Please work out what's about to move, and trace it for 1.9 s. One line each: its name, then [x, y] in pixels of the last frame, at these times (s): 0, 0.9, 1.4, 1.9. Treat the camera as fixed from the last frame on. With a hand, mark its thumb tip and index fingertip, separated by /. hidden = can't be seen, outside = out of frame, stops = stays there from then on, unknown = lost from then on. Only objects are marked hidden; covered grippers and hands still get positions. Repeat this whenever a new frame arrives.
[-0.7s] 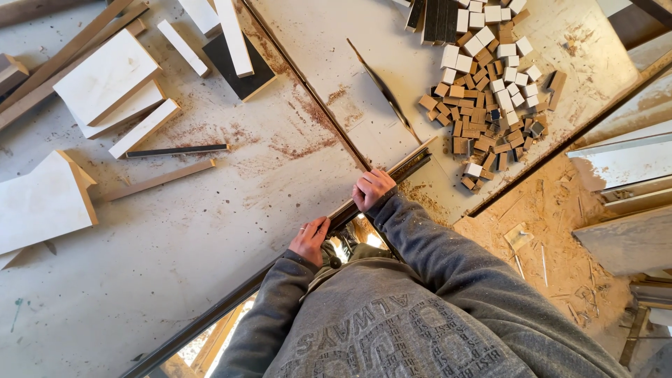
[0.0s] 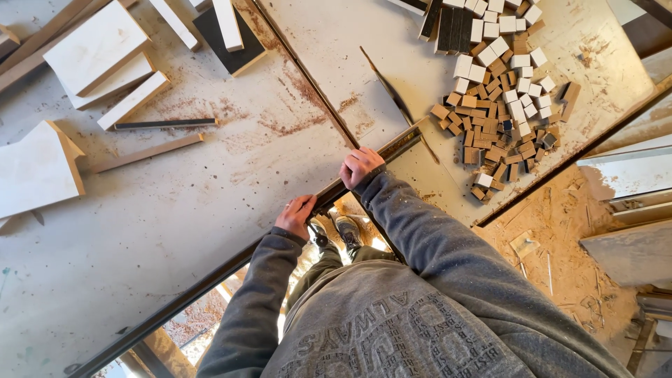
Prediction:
thin wooden strip: [382, 150] [373, 135] [398, 168] [402, 175]
gray sliding saw table with metal fence: [168, 200] [160, 191] [181, 211] [185, 214]
left hand: [300, 218]/[315, 196] [291, 204]/[307, 180] [317, 235]/[330, 212] [320, 243]/[349, 220]
right hand: [348, 164]/[351, 168] [339, 149]/[344, 155] [363, 183]/[368, 188] [365, 190]/[371, 195]

